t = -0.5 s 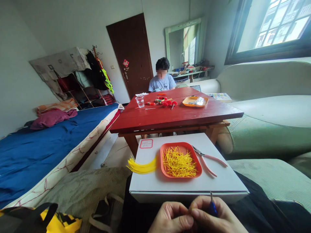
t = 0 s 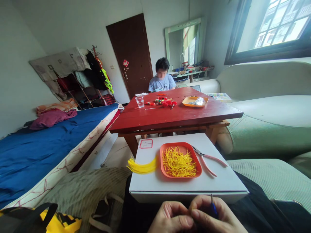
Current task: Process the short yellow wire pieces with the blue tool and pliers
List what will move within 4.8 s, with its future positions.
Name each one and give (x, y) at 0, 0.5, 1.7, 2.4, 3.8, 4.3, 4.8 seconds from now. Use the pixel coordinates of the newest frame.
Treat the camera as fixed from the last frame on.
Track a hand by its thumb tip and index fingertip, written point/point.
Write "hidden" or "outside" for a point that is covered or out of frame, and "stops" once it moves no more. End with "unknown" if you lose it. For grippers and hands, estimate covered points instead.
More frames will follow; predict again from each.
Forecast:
small blue tool with metal tip: hidden hidden hidden (204, 197) hidden hidden (186, 201)
short yellow wire piece: hidden hidden (194, 215) (193, 213) (183, 205) (181, 204) (180, 196)
left hand: (191, 219)/(188, 218) outside (193, 213)/outside (194, 225)/(194, 218) (184, 206)/(184, 214) (181, 200)/(180, 210) (176, 193)/(177, 205)

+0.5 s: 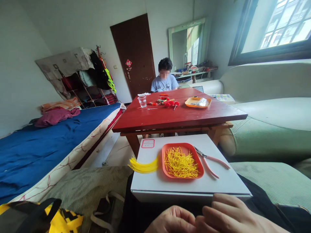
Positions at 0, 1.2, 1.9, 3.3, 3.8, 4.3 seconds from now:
small blue tool with metal tip: hidden hidden (206, 198) hidden hidden (188, 201)
short yellow wire piece: hidden (196, 215) (194, 213) (184, 205) (182, 204) (181, 196)
left hand: outside (195, 213)/outside (196, 225)/(195, 218) (185, 206)/(185, 214) (182, 200)/(181, 210) (177, 193)/(178, 205)
right hand: (212, 224)/(200, 221) (227, 223)/(208, 217) (195, 224)/(197, 222) unknown

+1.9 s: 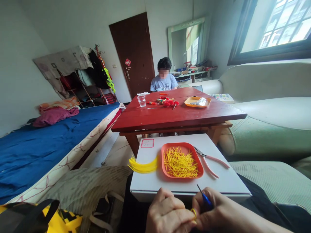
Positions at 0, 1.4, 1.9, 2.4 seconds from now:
small blue tool with metal tip: (206, 198) hidden hidden (188, 201)
short yellow wire piece: (194, 213) (184, 205) (182, 204) (181, 196)
left hand: (196, 225)/(195, 218) (185, 206)/(185, 214) (182, 200)/(181, 210) (177, 193)/(177, 205)

